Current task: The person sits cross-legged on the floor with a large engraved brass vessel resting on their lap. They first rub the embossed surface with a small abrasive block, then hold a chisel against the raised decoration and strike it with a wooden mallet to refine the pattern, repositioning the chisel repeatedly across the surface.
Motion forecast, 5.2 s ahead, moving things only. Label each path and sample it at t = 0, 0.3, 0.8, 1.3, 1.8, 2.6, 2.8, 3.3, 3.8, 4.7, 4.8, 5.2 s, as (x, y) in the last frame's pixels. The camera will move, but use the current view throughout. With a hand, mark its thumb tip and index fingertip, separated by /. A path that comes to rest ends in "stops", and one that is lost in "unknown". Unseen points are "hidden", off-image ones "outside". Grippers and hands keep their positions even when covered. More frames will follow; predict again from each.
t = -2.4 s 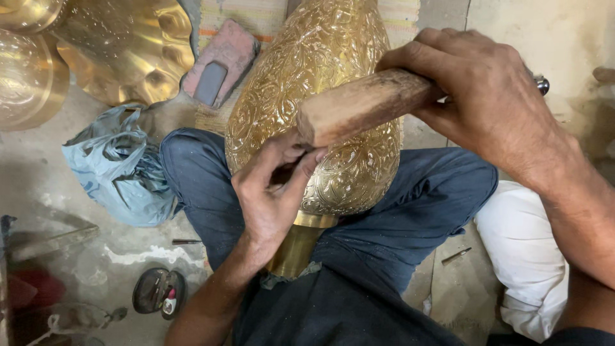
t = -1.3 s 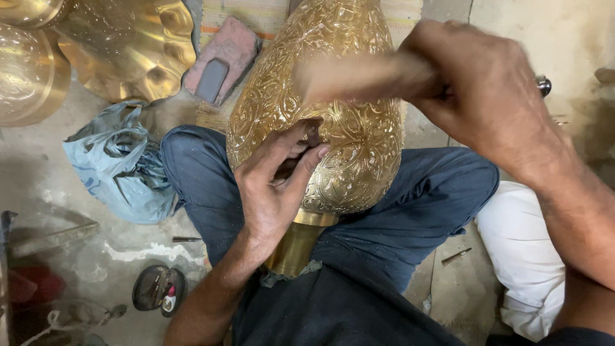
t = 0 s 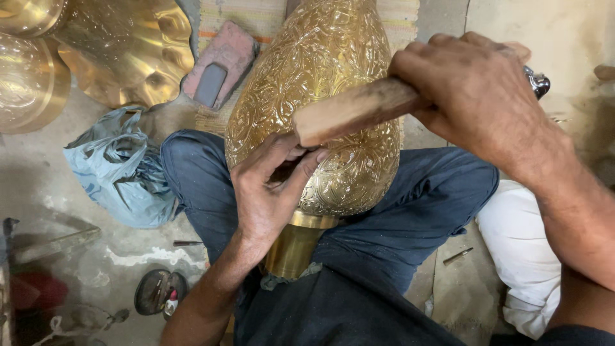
wooden block mallet: (394, 99) (389, 85) (389, 80) (397, 72) (387, 97) (397, 99) (397, 97) (392, 102) (393, 88) (401, 72) (384, 104) (399, 70)
left hand: (321, 156)/(306, 134) (320, 155)/(308, 131) (320, 155)/(309, 128) (320, 157)/(311, 130) (322, 157)/(312, 130) (322, 158)/(311, 130) (320, 157)/(310, 126) (314, 153)/(305, 132) (316, 151)/(306, 120) (319, 156)/(308, 128) (319, 158)/(308, 132) (316, 154)/(306, 124)
right hand: (408, 107)/(407, 71) (407, 101)/(411, 70) (409, 104)/(411, 70) (408, 107)/(414, 77) (407, 106)/(418, 72) (410, 104)/(414, 78) (414, 105)/(415, 72) (411, 108)/(408, 80) (397, 99)/(390, 67) (403, 108)/(405, 73) (398, 111)/(400, 77) (393, 102)/(404, 72)

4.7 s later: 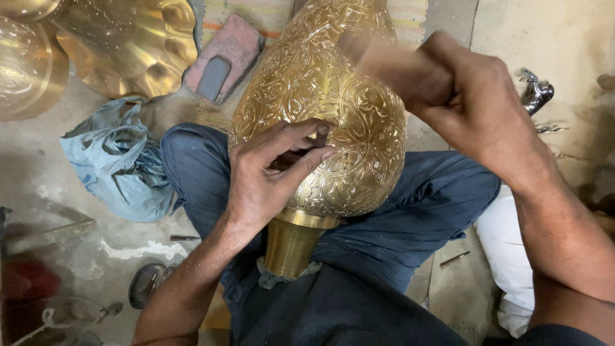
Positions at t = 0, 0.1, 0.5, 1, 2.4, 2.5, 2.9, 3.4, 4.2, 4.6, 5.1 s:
wooden block mallet: (413, 73) (395, 105) (412, 71) (409, 71) (399, 97) (386, 111) (413, 88) (421, 79) (397, 112) (404, 95) (519, 71)
right hand: (413, 109)/(418, 74) (408, 113)/(413, 78) (404, 104)/(417, 73) (410, 108)/(421, 78) (406, 110)/(410, 82) (399, 117)/(410, 85) (405, 107)/(414, 76) (409, 116)/(416, 83) (415, 119)/(419, 96) (410, 118)/(430, 98) (453, 83)/(458, 90)

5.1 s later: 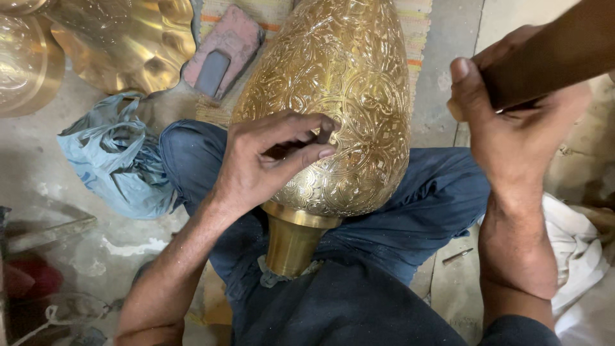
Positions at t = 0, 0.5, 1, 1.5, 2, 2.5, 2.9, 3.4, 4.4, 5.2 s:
wooden block mallet: (533, 65) (415, 104) (401, 119) (507, 78) (491, 86) (424, 114) (421, 120) (407, 143) (459, 143) (408, 138)
small steel chisel: (325, 133) (327, 134) (322, 137) (330, 133) (331, 135) (332, 137) (333, 139) (331, 144) hidden (348, 142)
large engraved brass vase: (322, 120) (322, 120) (322, 120) (322, 120) (322, 120) (322, 120) (322, 120) (322, 120) (332, 111) (346, 117)
left hand: (325, 153)/(324, 124) (326, 156)/(324, 125) (326, 153)/(326, 123) (325, 154)/(327, 124) (324, 155)/(329, 124) (323, 158)/(327, 128) (323, 157)/(330, 127) (324, 154)/(334, 129) (260, 58)/(270, 54) (351, 157)/(353, 132)
right hand: (462, 78)/(468, 85) (428, 102)/(441, 94) (420, 122)/(424, 119) (427, 112)/(438, 105) (432, 122)/(450, 92) (419, 133)/(440, 109) (419, 140)/(438, 116) (420, 153)/(438, 126) (433, 107)/(438, 104) (411, 157)/(431, 133)

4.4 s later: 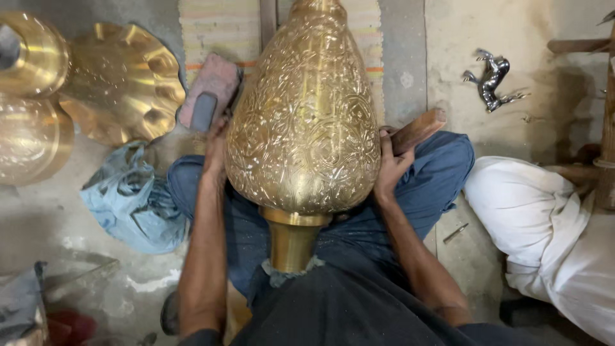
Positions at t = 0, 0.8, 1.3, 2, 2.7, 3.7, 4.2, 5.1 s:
wooden block mallet: (415, 133) (375, 137) (377, 127) (395, 139) (398, 128) (385, 143) (385, 143) (408, 123)
left hand: (237, 95)/(245, 89) (324, 161)/(322, 141) (325, 170)/(323, 147) (328, 172)/(324, 151) (329, 170)/(324, 145) stops
right hand: (386, 108)/(391, 104) (383, 152)/(393, 129) (387, 146)/(391, 113) (406, 147)/(412, 121) (405, 146)/(414, 124) (398, 152)/(409, 123) (403, 152)/(408, 129) (402, 148)/(418, 126)

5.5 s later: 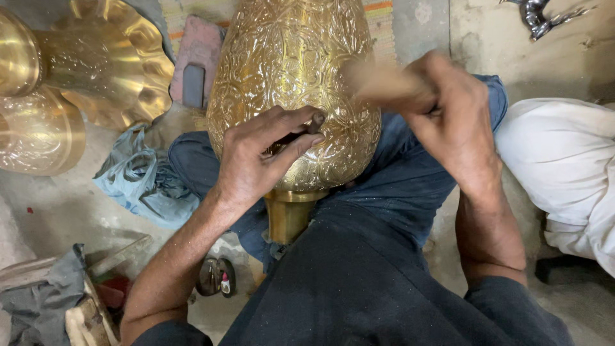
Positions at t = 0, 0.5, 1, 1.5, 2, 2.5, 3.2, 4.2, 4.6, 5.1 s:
wooden block mallet: (399, 88) (397, 95) (416, 76) (419, 75) (393, 100) (385, 106) (398, 88) (387, 105) (403, 88) (388, 116)
small steel chisel: (315, 124) (315, 122) (314, 126) (313, 125) (312, 126) (311, 131) (311, 125) (308, 130) (312, 128) (307, 136)
right hand: (405, 104)/(409, 77) (404, 101)/(409, 79) (403, 111)/(409, 79) (406, 111)/(419, 79) (401, 113)/(416, 87) (405, 115)/(410, 83) (405, 113)/(424, 81) (405, 110)/(409, 88) (392, 115)/(408, 91) (403, 125)/(408, 98)

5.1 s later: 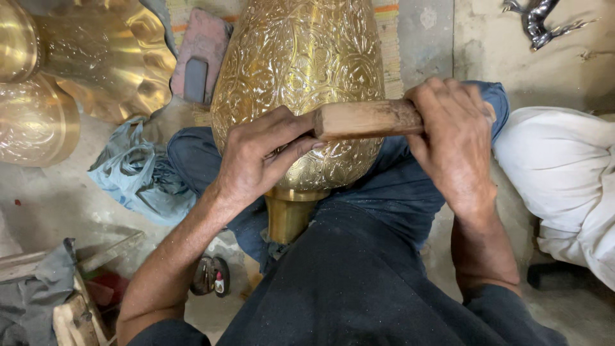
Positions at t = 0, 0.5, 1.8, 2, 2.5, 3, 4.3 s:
wooden block mallet: (396, 118) (407, 114) (432, 76) (398, 101) (411, 89) (411, 96) (425, 72)
small steel chisel: (315, 135) (324, 130) (318, 120) stops
left hand: (317, 145)/(317, 118) (317, 146)/(320, 118) (317, 136)/(318, 108) stops
right hand: (411, 127)/(418, 101) (412, 129)/(419, 103) (412, 93)/(430, 66) (409, 104)/(423, 79) (412, 106)/(421, 84) (413, 106)/(427, 82) (411, 106)/(435, 86)

